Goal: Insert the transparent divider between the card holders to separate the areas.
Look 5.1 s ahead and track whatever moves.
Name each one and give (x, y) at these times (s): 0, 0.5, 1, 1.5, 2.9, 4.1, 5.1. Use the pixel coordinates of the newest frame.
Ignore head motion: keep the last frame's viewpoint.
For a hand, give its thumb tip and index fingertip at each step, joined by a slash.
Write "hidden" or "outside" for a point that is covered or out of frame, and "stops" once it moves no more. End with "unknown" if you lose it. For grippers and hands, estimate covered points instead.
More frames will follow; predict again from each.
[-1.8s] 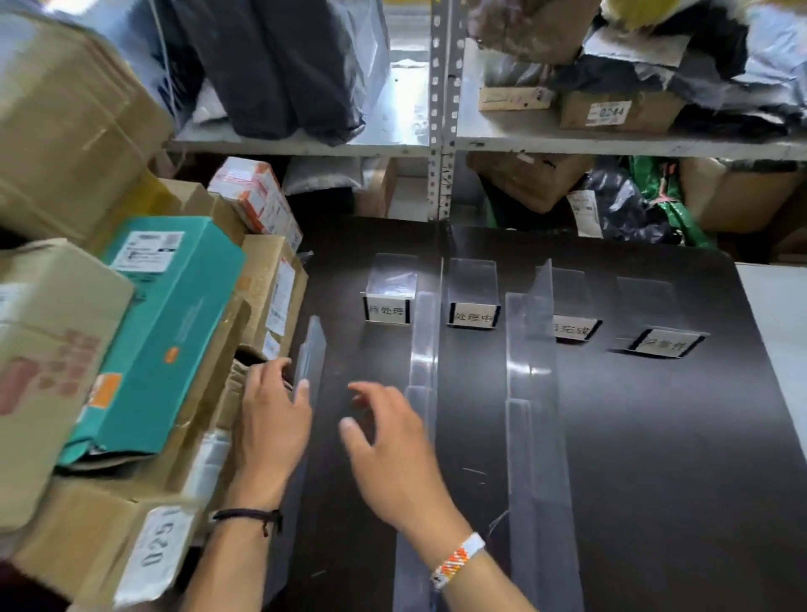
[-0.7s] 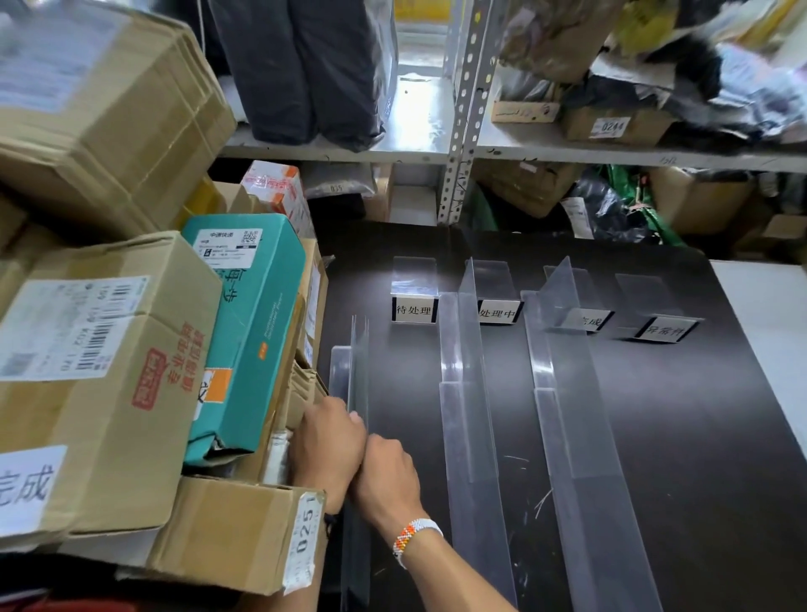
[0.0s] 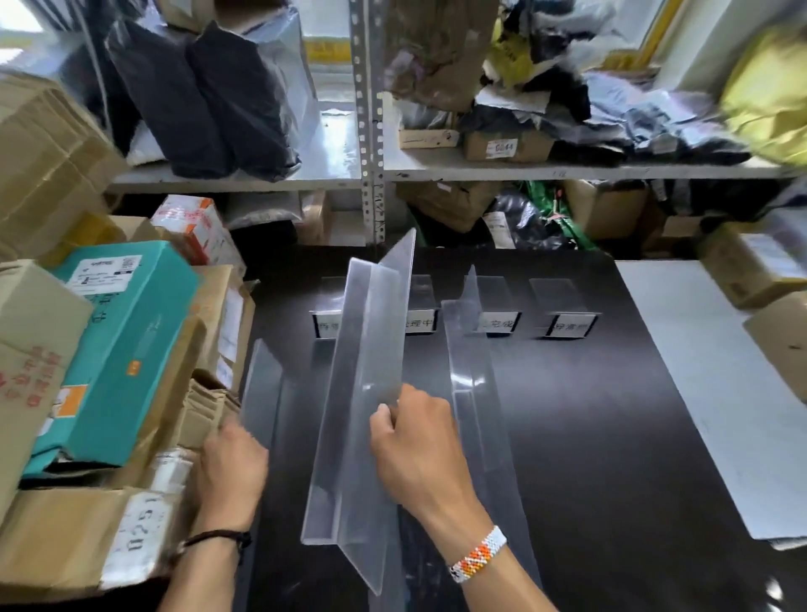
transparent plastic divider: (363, 404) (633, 356) (609, 341) (581, 354) (580, 417) (587, 438) (585, 419)
transparent plastic divider: (256, 461) (310, 460) stops
left hand: (244, 446)/(236, 441) (420, 347)/(389, 314) (567, 331)/(565, 297) (553, 351)/(555, 323) (562, 383)/(554, 357) (574, 383)/(559, 355) (299, 375)/(283, 357)
right hand: (391, 405)/(396, 431) (625, 369)/(657, 393) (617, 337)/(630, 352) (585, 343)/(592, 348) (576, 352)/(554, 363) (578, 350)/(558, 361) (337, 346)/(335, 329)

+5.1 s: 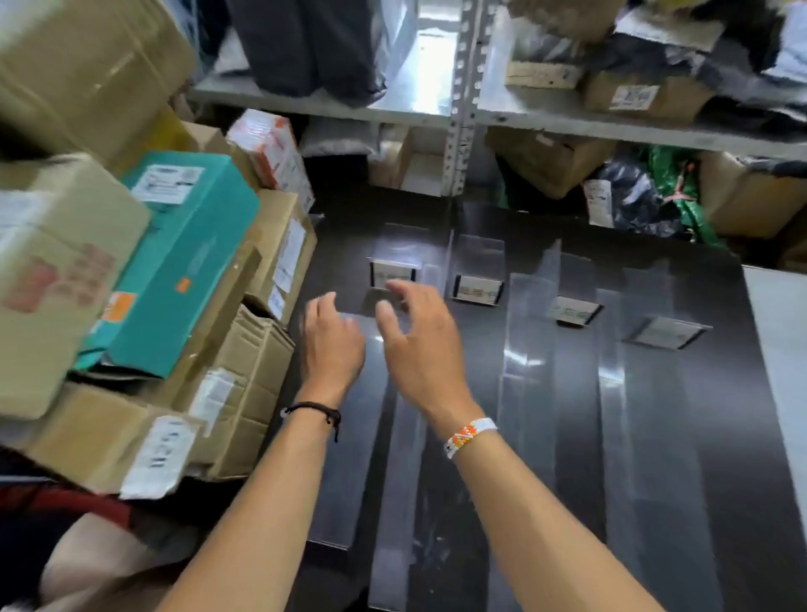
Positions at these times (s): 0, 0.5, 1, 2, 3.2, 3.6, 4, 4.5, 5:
transparent plastic divider: (347, 423) (336, 403) (394, 268) outside (762, 468) (756, 480) (759, 485) (756, 485) (761, 491)
left hand: (343, 322)/(331, 300) (305, 357)/(302, 360) (344, 221)/(342, 229) outside (749, 421)/(746, 410) (763, 427)/(758, 382) (778, 440)/(776, 409) (777, 432)/(767, 408) (774, 420)/(742, 395)
right hand: (386, 303)/(388, 284) (343, 361)/(371, 345) (407, 274)/(404, 267) outside (797, 381)/(762, 365) (787, 383)/(754, 366) (784, 383)/(751, 366) (784, 394)/(742, 385) (788, 394)/(751, 388)

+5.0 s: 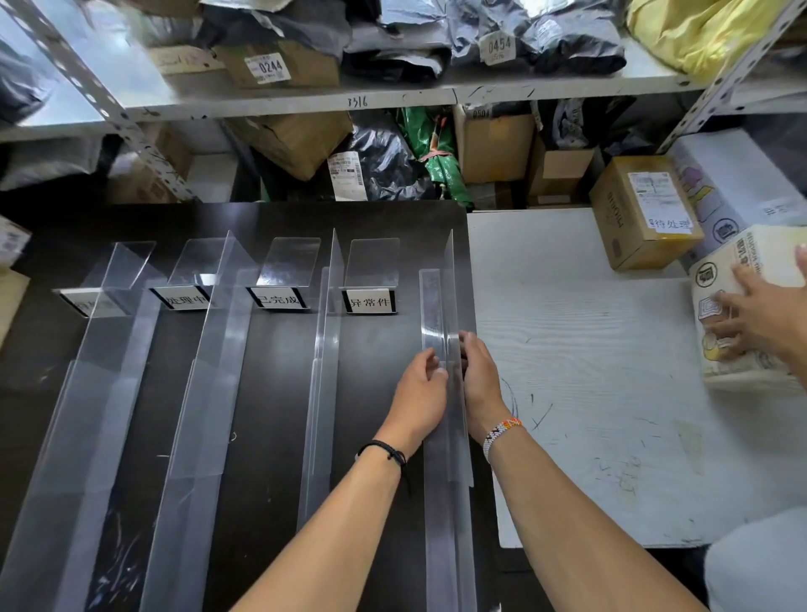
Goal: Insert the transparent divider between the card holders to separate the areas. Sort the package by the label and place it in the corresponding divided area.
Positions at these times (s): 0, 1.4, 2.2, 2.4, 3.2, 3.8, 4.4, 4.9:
transparent plastic divider: (448, 435) outside stops
long narrow cardboard box: outside outside outside outside outside outside outside (308, 391)
left hand: (440, 367)/(430, 346) outside outside outside outside outside outside/(65, 197) (297, 255)/(325, 280)
right hand: (462, 336)/(448, 336) outside outside outside outside outside outside/(206, 470) (273, 404)/(352, 305)

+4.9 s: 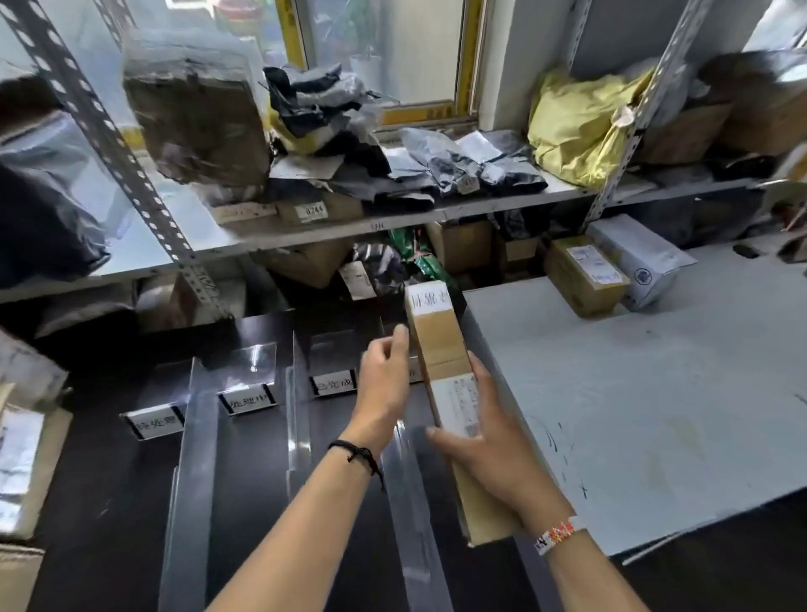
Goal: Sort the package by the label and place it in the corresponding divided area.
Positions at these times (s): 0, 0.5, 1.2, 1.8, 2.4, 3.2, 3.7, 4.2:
long narrow cardboard box: (456, 406) (431, 454) (428, 460) (408, 453) stops
left hand: (403, 325)/(412, 344) (403, 396)/(415, 417) (407, 407)/(419, 417) (353, 389)/(339, 371) outside outside outside outside
right hand: (421, 430)/(464, 346) (428, 436)/(426, 432) (419, 449)/(428, 435) (378, 385)/(383, 352) outside outside outside outside

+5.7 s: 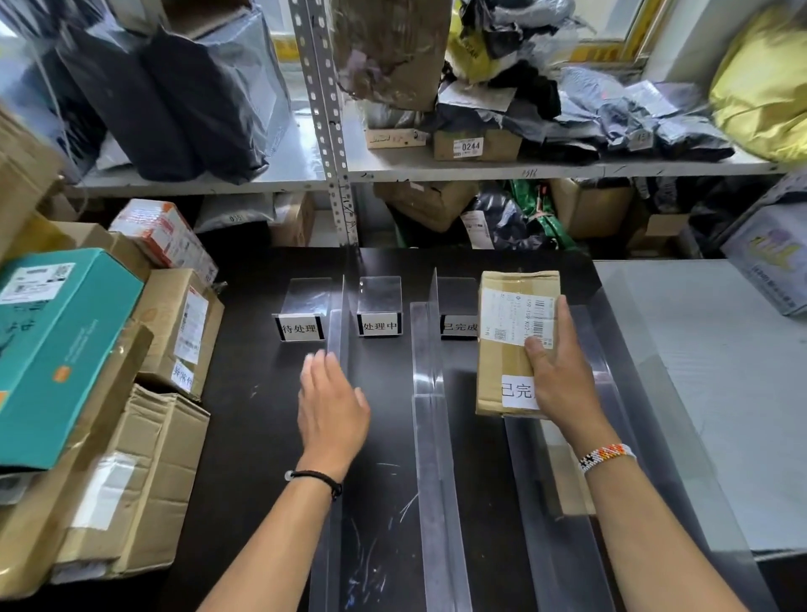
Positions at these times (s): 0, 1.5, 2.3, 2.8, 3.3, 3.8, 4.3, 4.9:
cardboard box with red print: (517, 343) (467, 377) stops
teal box: (50, 353) (50, 353) (50, 353) (82, 346) (207, 298) (304, 293) (520, 339) (554, 419)
left hand: (357, 389)/(331, 359) (405, 322)/(383, 290) outside outside (134, 300)/(111, 249) (256, 291)/(234, 244) (480, 338)/(475, 306) (477, 393)/(479, 393)
right hand: (528, 336)/(558, 293) (427, 301)/(445, 264) outside/(61, 287) (46, 348)/(114, 274) (213, 312)/(234, 247) (314, 297)/(344, 239) (538, 328)/(559, 293) (517, 423)/(589, 342)

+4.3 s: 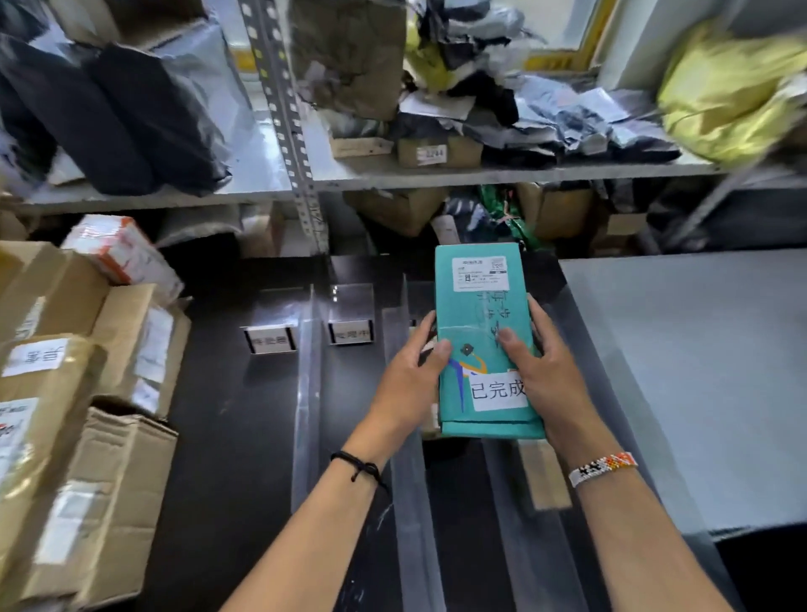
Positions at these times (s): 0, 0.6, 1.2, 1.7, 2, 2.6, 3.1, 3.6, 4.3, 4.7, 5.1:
teal box: (485, 341) (524, 420) (486, 545) (472, 534) (472, 541) (445, 506) stops
long taped cardboard box with red-marked label: (25, 448) (25, 448) (25, 448) (25, 448) (25, 448) (25, 448) (51, 435) (169, 344) (281, 305) (308, 239) (343, 246)
left hand: (445, 342)/(439, 311) (445, 397)/(447, 396) (422, 440)/(419, 445) (426, 439)/(420, 448) (419, 429)/(412, 429) outside outside (49, 325)/(105, 320) (228, 253)/(223, 196) (243, 242)/(275, 241) (286, 249)/(313, 240)
right hand: (499, 330)/(519, 295) (482, 424)/(547, 341) (442, 552)/(501, 454) (452, 518)/(475, 464) (442, 480)/(468, 430) (38, 481)/(78, 405) outside/(35, 392) (117, 359)/(168, 290) (255, 351)/(301, 277) (302, 271)/(346, 217) (348, 279)/(392, 225)

